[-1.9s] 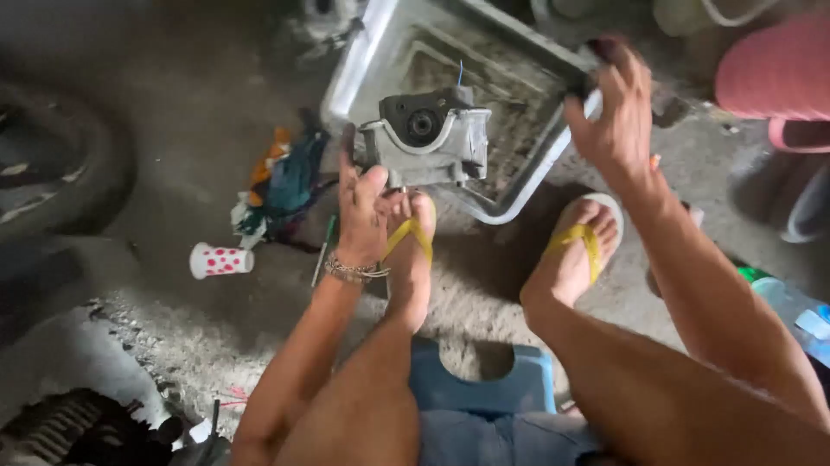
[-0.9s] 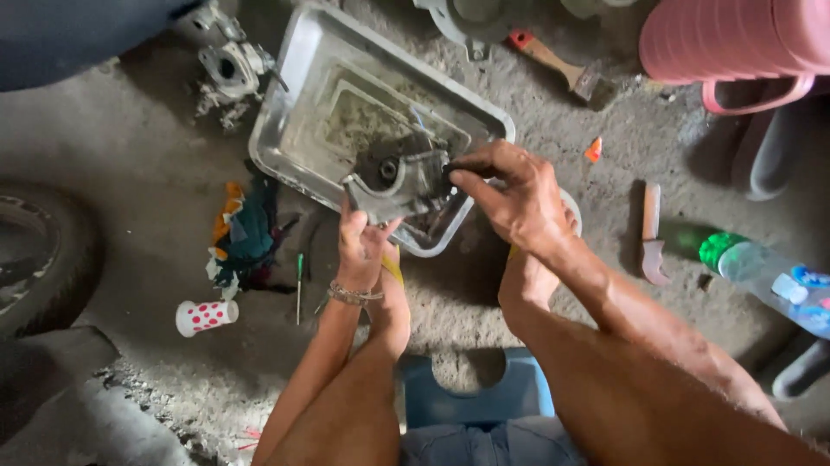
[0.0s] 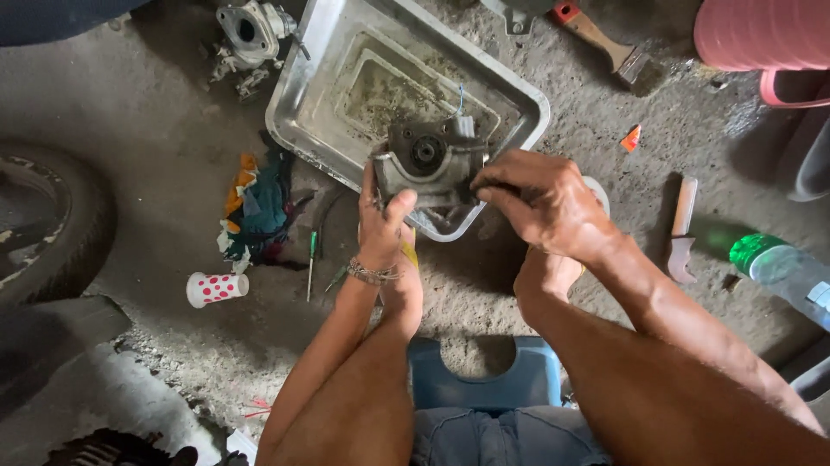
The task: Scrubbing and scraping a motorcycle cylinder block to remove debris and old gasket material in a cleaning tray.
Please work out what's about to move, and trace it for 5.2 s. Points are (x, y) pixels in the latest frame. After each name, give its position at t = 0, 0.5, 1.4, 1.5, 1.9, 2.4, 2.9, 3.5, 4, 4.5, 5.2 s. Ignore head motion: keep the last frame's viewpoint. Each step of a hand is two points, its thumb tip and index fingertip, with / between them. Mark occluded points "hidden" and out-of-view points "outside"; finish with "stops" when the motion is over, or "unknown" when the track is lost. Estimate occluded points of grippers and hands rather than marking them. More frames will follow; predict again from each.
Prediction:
gray metal cylinder head: (429, 166) (431, 167) (432, 168) (433, 174) (422, 167) (432, 170) (435, 169) (433, 158) (402, 152) (409, 155) (434, 148)
dark scrubbing pad: (477, 192) (496, 187) (486, 162) (479, 163) (469, 145) (491, 181) (502, 159) (523, 115) (496, 164) (493, 143) (488, 152)
left hand: (422, 191)/(377, 151) (416, 189)/(385, 143) (424, 195)/(387, 147) (424, 195)/(386, 146) (409, 192)/(378, 154) (418, 190)/(388, 148) (424, 194)/(389, 145) (396, 185)/(390, 157) (371, 181)/(392, 180) (367, 175)/(412, 183) (420, 166)/(395, 89)
right hand: (480, 191)/(471, 185) (487, 194)/(487, 186) (485, 173)/(494, 165) (481, 169)/(479, 165) (485, 154)/(470, 157) (487, 190)/(485, 187) (497, 166)/(503, 160) (519, 125)/(525, 117) (482, 169)/(480, 169) (487, 150)/(473, 126) (476, 162)/(471, 132)

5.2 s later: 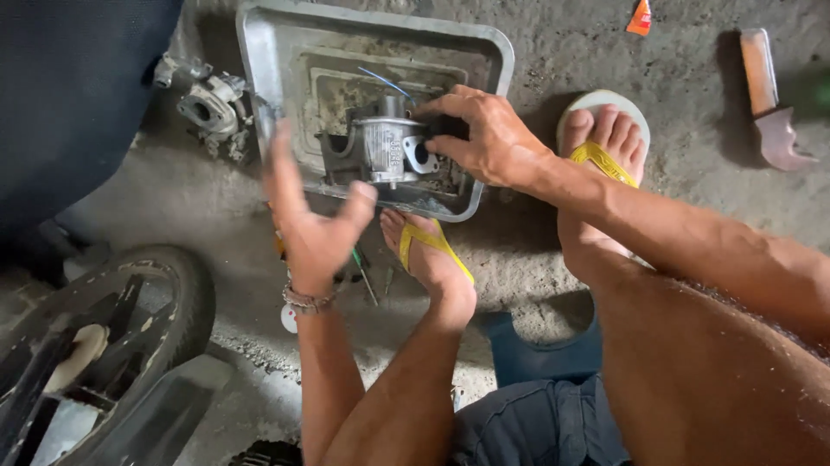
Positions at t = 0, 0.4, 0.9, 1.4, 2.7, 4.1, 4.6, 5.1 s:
dark scrubbing pad: (441, 127) (373, 125) (380, 149) (372, 125) (518, 83) (392, 120) (400, 121) (534, 90)
left hand: (357, 181)/(286, 127) (424, 178)/(347, 108) (424, 179)/(351, 106) (422, 183)/(342, 110) (410, 185)/(343, 88) (413, 177)/(345, 108) (405, 180)/(346, 109) (396, 178)/(337, 102)
right hand: (431, 144)/(415, 113) (381, 139)/(370, 125) (396, 147)/(382, 142) (393, 125)/(380, 125) (498, 106)/(498, 83) (397, 134)/(378, 125) (389, 143)/(387, 110) (522, 95)/(525, 81)

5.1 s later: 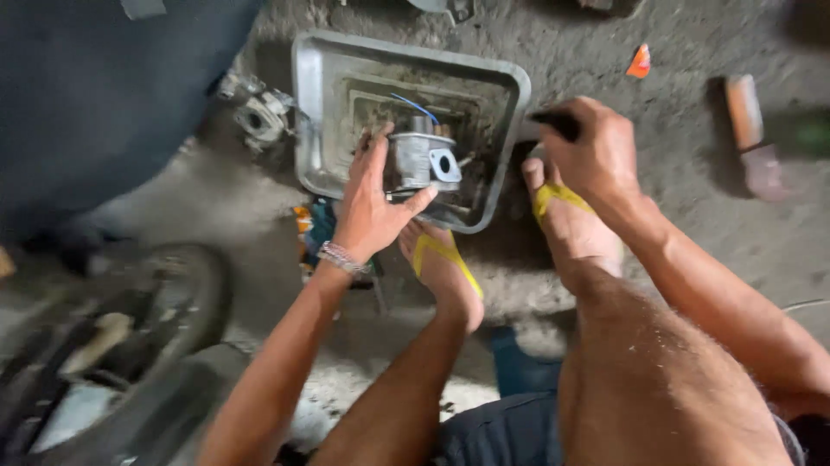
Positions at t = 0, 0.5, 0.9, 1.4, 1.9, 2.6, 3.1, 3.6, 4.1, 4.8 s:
dark scrubbing pad: (558, 124) (580, 88) stops
rusty knife with curved handle: (752, 140) (737, 116) (726, 154) (506, 167) (477, 163) (477, 165) (466, 167) (476, 166) (541, 147) (471, 198)
left hand: (433, 189)/(389, 122) (419, 211)/(373, 148) (445, 203)/(390, 126) (442, 189)/(382, 123) (445, 189)/(387, 127) (445, 189)/(393, 133) (449, 189)/(390, 131) (448, 193)/(384, 137) (448, 190)/(384, 136) (437, 197)/(394, 153)
right hand: (544, 128)/(548, 117) (759, 141)/(745, 123) (703, 197)/(709, 177) (501, 188)/(503, 177) (481, 190)/(479, 166) (479, 188)/(482, 170) (466, 193)/(477, 173) (479, 191)/(490, 176) (515, 178)/(528, 138) (462, 217)/(443, 174)

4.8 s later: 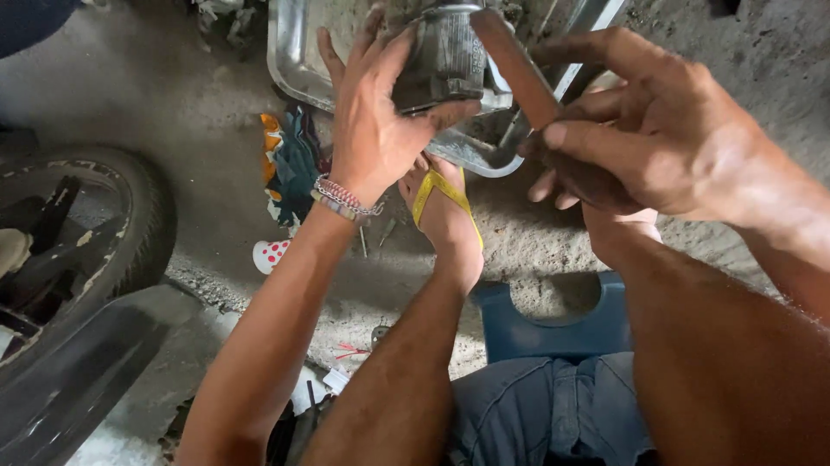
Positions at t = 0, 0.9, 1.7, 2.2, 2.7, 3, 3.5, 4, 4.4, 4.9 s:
gray metal cylinder head: (454, 57) (465, 49) (464, 45) (458, 51) (480, 43) (478, 45) (475, 41) (478, 50) (469, 47) (426, 35)
rusty knife with curved handle: (542, 114) (443, 137) (437, 141) (672, 48) (568, 93) (560, 91) (550, 86) (574, 68) (654, 43) (548, 19)
left hand: (479, 109)/(422, 32) (433, 100)/(416, 47) (406, 112)/(412, 42) (475, 103)/(418, 32) (517, 108)/outside (507, 89)/outside (509, 89)/outside (505, 119)/outside (466, 108)/outside (441, 94)/outside
right hand: (552, 139)/(525, 64) (424, 149)/(443, 155) (428, 171)/(439, 151) (628, 94)/(678, 25) (575, 137)/(559, 70) (563, 123)/(552, 62) (551, 122)/(536, 61) (571, 106)/(572, 48) (660, 57)/(633, 31) (517, 34)/(531, 68)

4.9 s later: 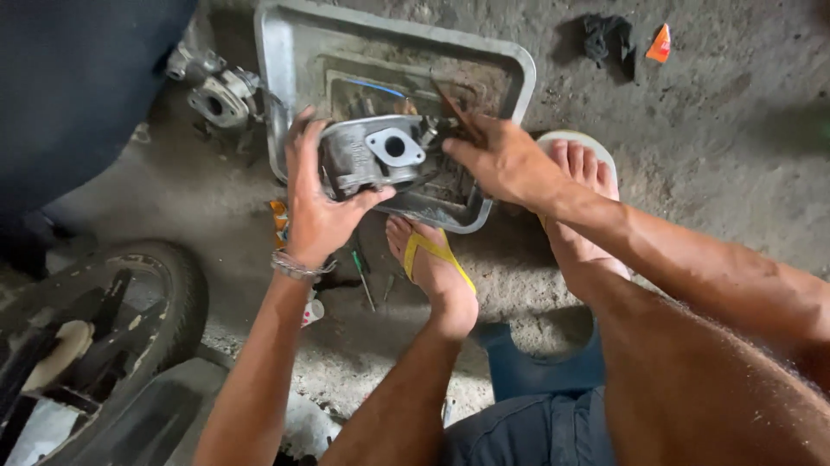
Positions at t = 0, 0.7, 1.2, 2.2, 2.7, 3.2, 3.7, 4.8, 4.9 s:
gray metal cylinder head: (376, 153) (369, 148) (392, 184) (429, 194) (438, 191) (440, 181) stops
rusty knife with curved handle: (467, 127) (470, 72) (481, 109) (533, 137) (526, 135) (619, 100) (548, 176) (533, 174) (578, 134)
left hand: (395, 191)/(325, 119) (380, 194)/(289, 130) (401, 218)/(332, 183) (441, 255)/(364, 204) (466, 243)/(407, 200) (475, 246)/(370, 176) (486, 237)/(365, 165) (481, 243)/(381, 174) (483, 242)/(382, 173)
right hand: (443, 142)/(464, 159) (430, 108)/(444, 115) (452, 159)/(456, 136) (504, 180)/(498, 163) (504, 175)/(496, 162) (616, 112)/(617, 97) (556, 185)/(557, 174) (543, 187)/(533, 163) (570, 153)/(564, 138)

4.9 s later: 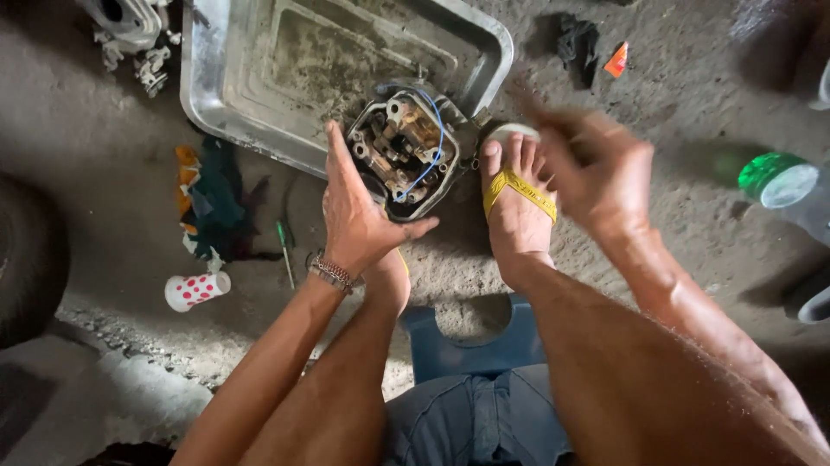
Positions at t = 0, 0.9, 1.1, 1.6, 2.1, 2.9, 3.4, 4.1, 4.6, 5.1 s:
gray metal cylinder head: (403, 150) (406, 145) (410, 146) (406, 143) (385, 139) (378, 145) (379, 146) (381, 143) (380, 139) (376, 136)
rusty knife with curved handle: (551, 123) (572, 127) (572, 127) (572, 127) (572, 127) (572, 127) (572, 127) hidden hidden hidden
paintbrush with red-tipped handle: hidden (602, 19) (646, 118) (543, 147) (611, 64) (508, 108) (503, 118) (468, 89) (432, 74) (387, 67)
left hand: (437, 223)/(334, 130) (443, 200)/(342, 107) (438, 206)/(343, 103) (438, 208)/(340, 107) (416, 203)/(308, 104) (426, 199)/(309, 123) (427, 196)/(314, 127) (433, 198)/(316, 129) (430, 190)/(312, 124) (428, 184)/(311, 121)
right hand: (539, 141)/(535, 126) (611, 28)/(627, 19) (555, 109)/(549, 120) (484, 136)/(494, 110) (530, 58)/(550, 16) (472, 67)/(451, 69) (465, 105)/(460, 76) (434, 101)/(436, 95) (438, 108)/(437, 93) (503, 167)/(497, 140)

